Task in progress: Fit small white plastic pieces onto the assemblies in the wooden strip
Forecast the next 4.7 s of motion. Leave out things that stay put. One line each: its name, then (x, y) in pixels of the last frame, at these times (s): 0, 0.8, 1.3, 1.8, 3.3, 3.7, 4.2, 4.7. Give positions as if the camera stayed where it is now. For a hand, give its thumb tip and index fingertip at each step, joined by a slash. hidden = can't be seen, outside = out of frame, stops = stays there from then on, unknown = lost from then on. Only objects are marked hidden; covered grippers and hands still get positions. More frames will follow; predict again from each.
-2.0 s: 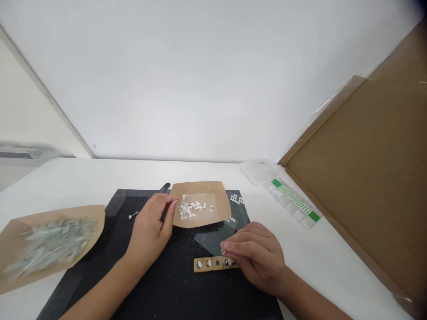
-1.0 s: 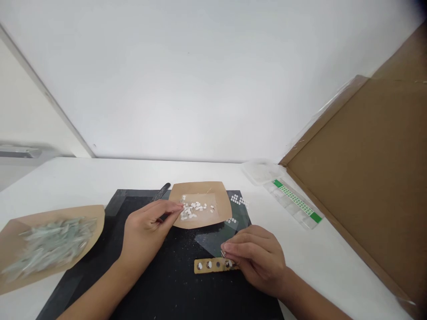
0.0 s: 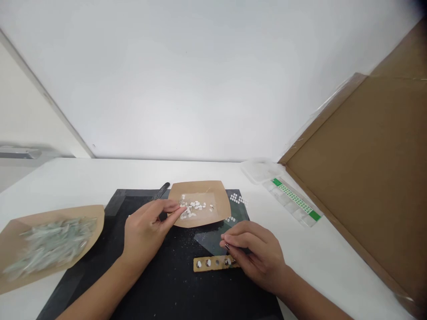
small metal assembly with white tip: (226, 246) (228, 237) (229, 247) (220, 253) (218, 262) (218, 262) (216, 269) (216, 269)
left hand: (181, 207)/(175, 206) (180, 206)/(186, 198) (192, 255)/(198, 238) (207, 280)/(204, 255) (207, 277)/(203, 260) (206, 272)/(201, 262) (201, 279)/(201, 266) (203, 258)/(205, 261)
right hand: (229, 242)/(226, 242) (229, 234)/(224, 232) (229, 242)/(224, 243) (219, 254)/(219, 253) (219, 265)/(218, 264) (220, 264)/(220, 263) (232, 228)/(235, 238) (240, 210)/(237, 205)

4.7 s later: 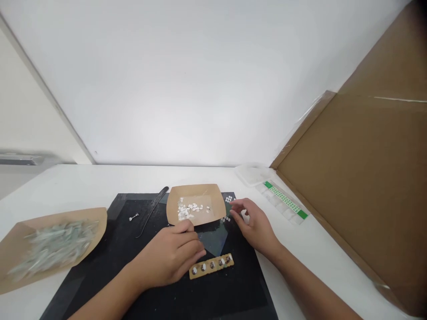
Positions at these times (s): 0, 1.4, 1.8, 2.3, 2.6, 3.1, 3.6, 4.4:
left hand: (200, 251)/(202, 255) (192, 241)/(206, 231) (195, 246)/(208, 239) (198, 248)/(208, 242) (197, 247)/(208, 241) (196, 240)/(206, 236) (202, 253)/(208, 248) (217, 271)/(209, 267)
right hand: (234, 209)/(231, 205) (223, 223)/(225, 224) (226, 221)/(228, 225) (229, 220)/(230, 225) (230, 222)/(230, 224) (226, 224)/(229, 226) (228, 220)/(229, 224) (216, 261)/(217, 263)

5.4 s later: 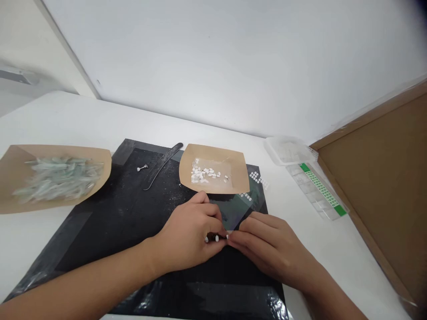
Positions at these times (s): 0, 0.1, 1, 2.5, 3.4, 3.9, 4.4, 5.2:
left hand: (225, 238)/(227, 240) (225, 238)/(227, 240) (225, 239)/(227, 241) (217, 238)/(223, 241) (219, 223)/(226, 225) (214, 226)/(234, 219) (224, 248)/(220, 239) (221, 249)/(214, 237)
right hand: (234, 239)/(236, 244) (234, 239)/(235, 245) (234, 253)/(237, 252) (228, 235)/(237, 242) (249, 235)/(247, 236) (243, 243)/(243, 241) (240, 244)/(237, 240) (249, 254)/(248, 229)

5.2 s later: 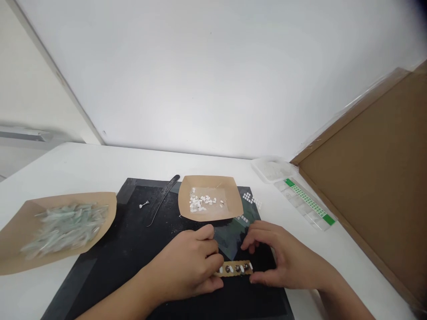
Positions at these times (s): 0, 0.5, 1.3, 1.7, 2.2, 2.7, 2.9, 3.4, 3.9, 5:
small metal assembly with white tip: (210, 271) (210, 271) (210, 271) (210, 271) (213, 275) (213, 274) (213, 273) (223, 258) (233, 261) (237, 265)
left hand: (225, 279)/(217, 267) (235, 285)/(222, 265) (200, 237)/(217, 209) (217, 301)/(216, 259) (219, 285)/(219, 282) (218, 277)/(218, 282) (214, 271)/(218, 277) (223, 262)/(227, 262) (233, 267)/(233, 250) (233, 265)/(235, 269)
right hand: (251, 280)/(247, 253) (265, 219)/(264, 229) (260, 221)/(257, 230) (258, 225)/(255, 231) (259, 227)/(256, 232) (255, 229)/(252, 233) (254, 229)/(252, 233) (249, 263)/(244, 249) (236, 273)/(237, 258) (246, 263)/(244, 264)

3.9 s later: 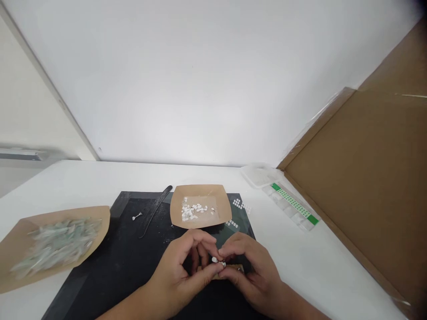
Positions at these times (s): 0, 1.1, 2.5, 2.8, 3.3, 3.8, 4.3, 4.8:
left hand: (218, 267)/(217, 251) (217, 265)/(220, 269) (214, 269)/(219, 271) (215, 268)/(221, 268) (216, 265)/(221, 262) (210, 261)/(218, 259) (213, 260)/(222, 260) (214, 260)/(222, 258)
right hand: (220, 272)/(220, 258) (229, 263)/(227, 263) (226, 267)/(222, 266) (227, 261)/(222, 259) (229, 259)/(225, 260) (224, 258)/(221, 258) stops

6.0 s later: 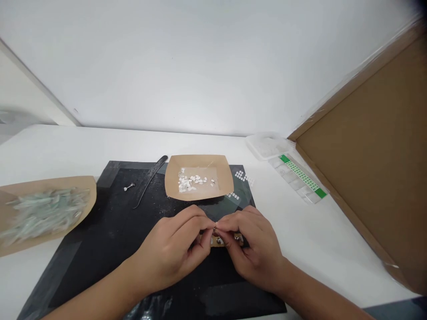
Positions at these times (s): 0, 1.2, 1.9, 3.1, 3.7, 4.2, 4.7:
small metal assembly with white tip: (216, 228) (213, 235) (215, 232) (215, 236) (215, 236) (217, 238) (215, 242)
left hand: (206, 232)/(216, 228) (210, 231)/(215, 238) (208, 233)/(215, 232) (214, 235)/(217, 244) (216, 236)/(218, 240) (215, 241)/(215, 241) (214, 239)/(214, 245)
right hand: (221, 229)/(219, 231) (218, 233)/(220, 241) (218, 234)/(219, 239) (216, 240)/(222, 244) (217, 241)/(223, 243) (218, 243)/(221, 246) (217, 244)/(220, 248)

